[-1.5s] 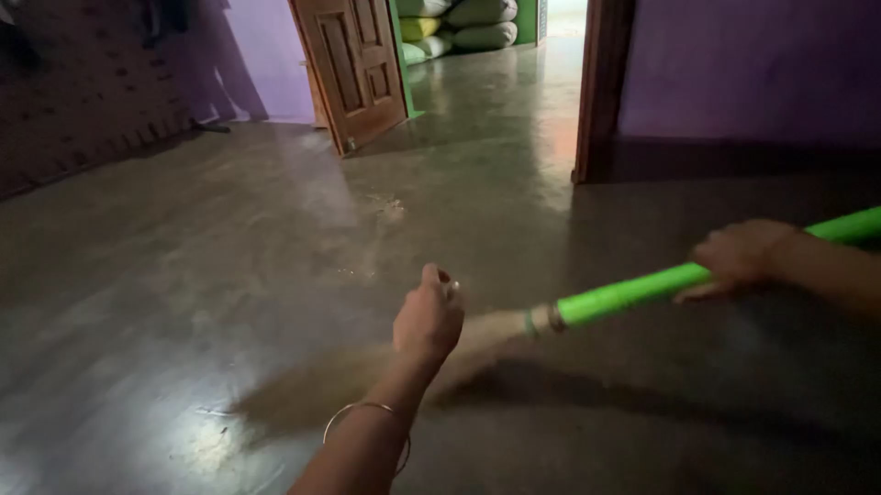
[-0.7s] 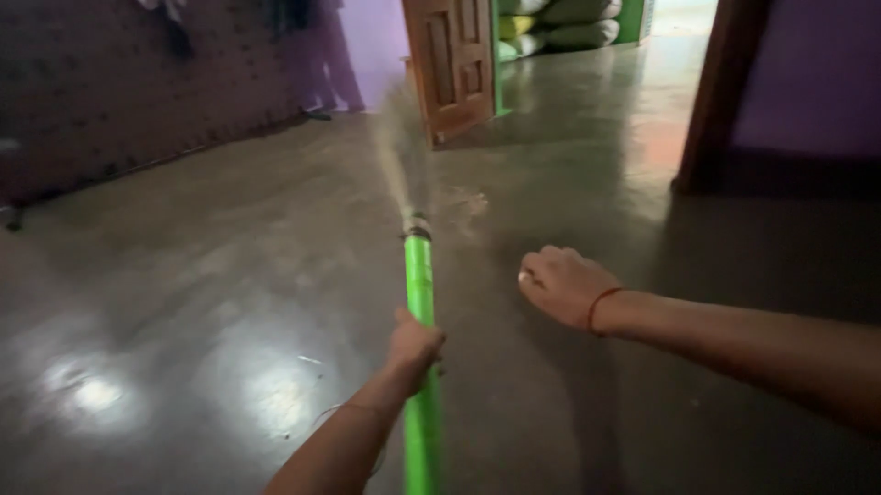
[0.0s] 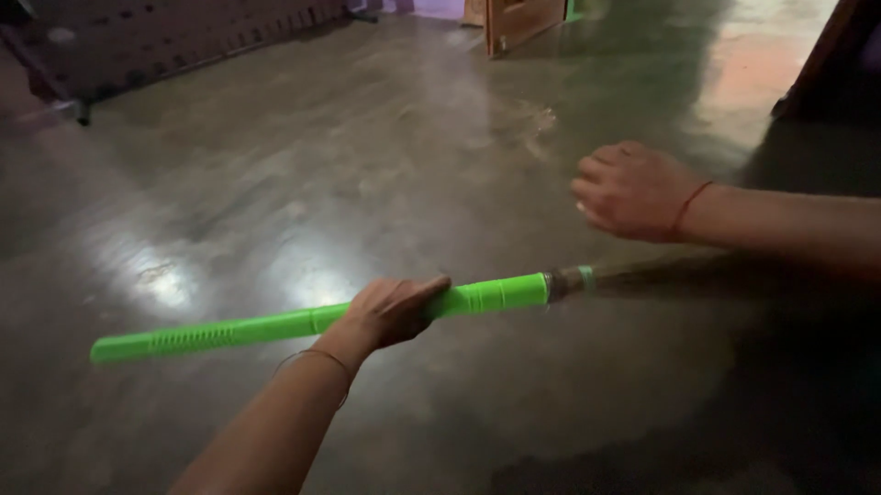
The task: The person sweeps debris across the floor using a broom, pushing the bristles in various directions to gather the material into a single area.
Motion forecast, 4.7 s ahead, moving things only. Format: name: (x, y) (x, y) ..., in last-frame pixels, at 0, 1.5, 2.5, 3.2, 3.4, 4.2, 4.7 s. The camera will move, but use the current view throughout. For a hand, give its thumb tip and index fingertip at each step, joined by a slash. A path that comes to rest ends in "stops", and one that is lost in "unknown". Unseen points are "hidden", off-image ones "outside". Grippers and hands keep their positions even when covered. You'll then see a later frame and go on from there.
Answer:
grass broom with green handle: (523, 290) (473, 251) (545, 273) (573, 181) (553, 143) (501, 248) (427, 178)
left hand: (427, 307)/(440, 288) (380, 286)/(404, 258) (450, 312)/(470, 283) (582, 262)/(568, 270) (601, 226)/(593, 239) (459, 269)/(459, 273) (468, 197)/(487, 203)
right hand: (587, 212)/(595, 197) (602, 206)/(605, 189) (582, 227)/(592, 216) (562, 216)/(586, 232) (552, 200)/(561, 223) (556, 273)/(578, 253) (477, 221)/(481, 212)

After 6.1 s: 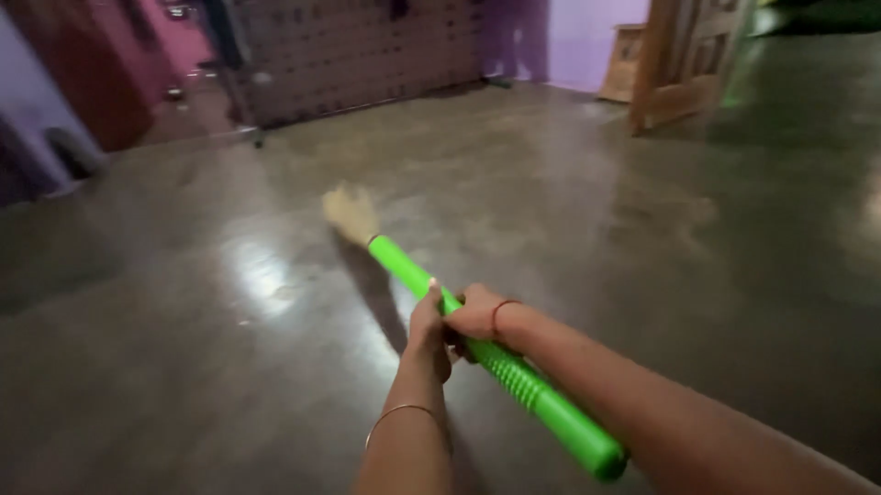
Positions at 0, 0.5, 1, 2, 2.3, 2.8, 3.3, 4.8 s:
grass broom with green handle: (385, 252) (333, 272) (557, 211) (339, 258) (508, 223) (576, 181) (416, 274) (398, 262)
left hand: (432, 283)/(456, 308) (393, 286)/(410, 302) (424, 294)/(424, 310) (362, 283)/(385, 303) (407, 285)/(422, 304) (455, 305)/(467, 330) (462, 337)/(476, 362) (469, 214)/(465, 235)
right hand: (445, 329)/(448, 308) (408, 324)/(401, 300) (524, 256)/(533, 257) (406, 294)/(416, 296) (543, 260)/(541, 268) (545, 257)/(550, 252) (456, 321)/(456, 330) (457, 224)/(470, 238)

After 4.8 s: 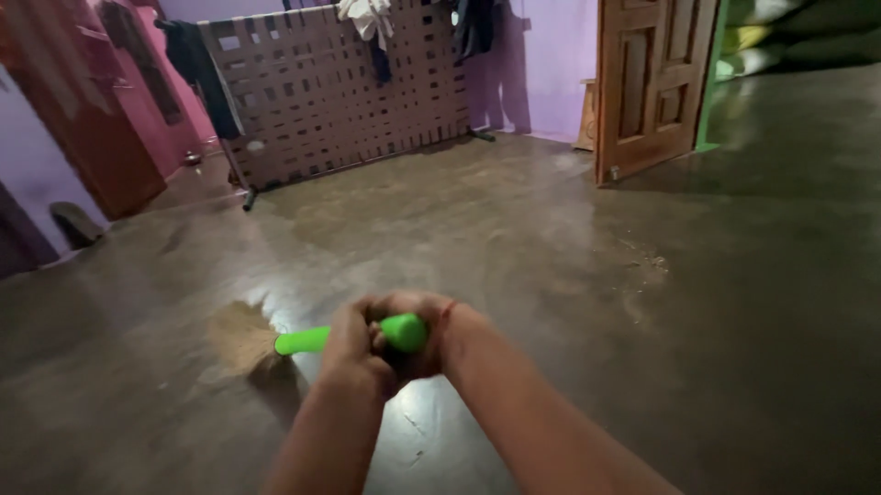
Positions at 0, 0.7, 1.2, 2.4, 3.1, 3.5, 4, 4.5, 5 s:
grass broom with green handle: (293, 342) (467, 247) (234, 257) (61, 295) (288, 276) (295, 211) outside (235, 300) (150, 253)
left hand: (372, 293)/(364, 314) (416, 262)/(393, 279) (316, 258)/(308, 261) (172, 306)/(161, 316) (289, 319)/(287, 328) (245, 294)/(256, 309) (105, 352)/(108, 374) (261, 334)/(263, 347) (191, 311)/(210, 314)
right hand: (358, 304)/(365, 318) (406, 274)/(403, 276) (315, 274)/(319, 282) (145, 313)/(149, 324) (264, 327)/(268, 332) (240, 313)/(267, 302) (137, 359)/(114, 362) (245, 346)/(243, 357) (199, 331)/(195, 323)

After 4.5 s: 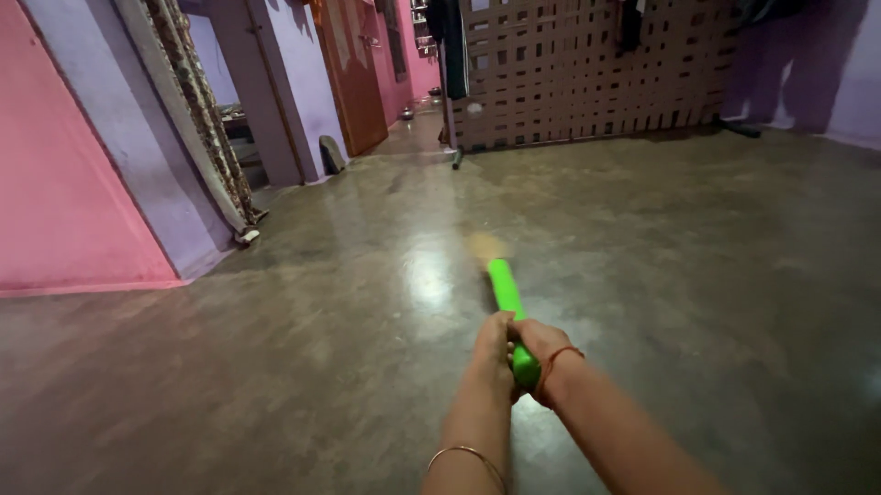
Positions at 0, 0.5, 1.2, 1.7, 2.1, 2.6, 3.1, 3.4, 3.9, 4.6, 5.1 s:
grass broom with green handle: (500, 272) (460, 218) (471, 260) (689, 245) (593, 172) (512, 259) (761, 245) (733, 203) (500, 262) (672, 246) (502, 214)
left hand: (513, 311)/(513, 325) (489, 282)/(498, 287) (518, 279)/(513, 294) (562, 285)/(562, 293) (511, 287)/(518, 299) (540, 318)/(551, 322) (595, 286)/(600, 289) (599, 265)/(604, 269) (586, 278)/(589, 285) (634, 289)/(646, 296) (486, 275)/(493, 280)
right hand: (506, 321)/(502, 331) (485, 300)/(479, 290) (524, 283)/(529, 293) (605, 256)/(617, 257) (499, 263)/(519, 269) (557, 294)/(571, 305) (702, 267)/(726, 277) (644, 253)/(662, 256) (590, 310)/(600, 311) (650, 278)/(664, 288) (490, 282)/(490, 286)

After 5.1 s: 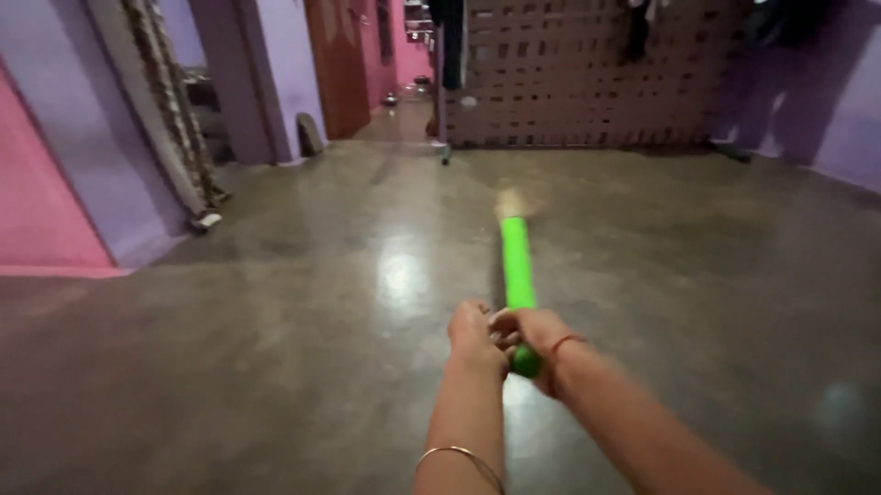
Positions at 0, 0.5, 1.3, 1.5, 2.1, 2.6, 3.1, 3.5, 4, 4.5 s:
grass broom with green handle: (513, 232) (259, 310) (694, 270) (693, 241) (328, 299) (471, 253) (694, 248) (603, 193) (503, 244) (672, 246)
left hand: (485, 303)/(492, 308) (374, 323)/(375, 324) (471, 306)/(477, 308) (474, 302)/(480, 304) (408, 300)/(422, 315) (451, 303)/(449, 316) (526, 293)/(518, 304) (502, 281)/(502, 282) (536, 271)/(559, 279) (598, 266)/(599, 278)
right hand: (493, 316)/(492, 321) (395, 354)/(407, 354) (576, 277)/(589, 285) (530, 284)/(558, 291) (413, 325)/(427, 329) (501, 279)/(508, 286) (569, 243)/(574, 246) (512, 226)/(525, 244) (542, 262)/(557, 275) (647, 272)/(665, 279)

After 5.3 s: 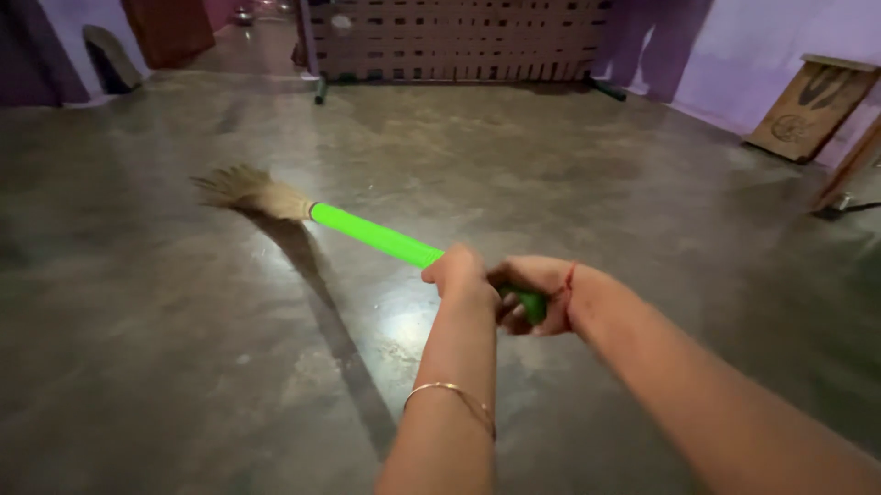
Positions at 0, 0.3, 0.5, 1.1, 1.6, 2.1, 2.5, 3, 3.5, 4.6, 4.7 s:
grass broom with green handle: (329, 216) (408, 211) (448, 198) (86, 277) (285, 209) (588, 209) (421, 161) (95, 285) (306, 201) (615, 154) (599, 137)
left hand: (460, 232)/(453, 248) (508, 226)/(503, 240) (509, 234)/(502, 247) (267, 271)/(236, 281) (346, 248)/(352, 255) (349, 241)/(355, 242) (330, 248)/(337, 250) (252, 314)/(243, 314) (341, 252)/(354, 259) (417, 214)/(431, 223) (414, 211)/(431, 222)
right hand: (480, 286)/(496, 288) (516, 280)/(529, 288) (485, 253)/(495, 266) (296, 298)/(322, 295) (375, 249)/(388, 258) (461, 233)/(476, 234) (362, 266)/(373, 262) (286, 361)/(290, 356) (333, 278)/(346, 277) (451, 202)/(477, 209) (443, 206)/(461, 211)

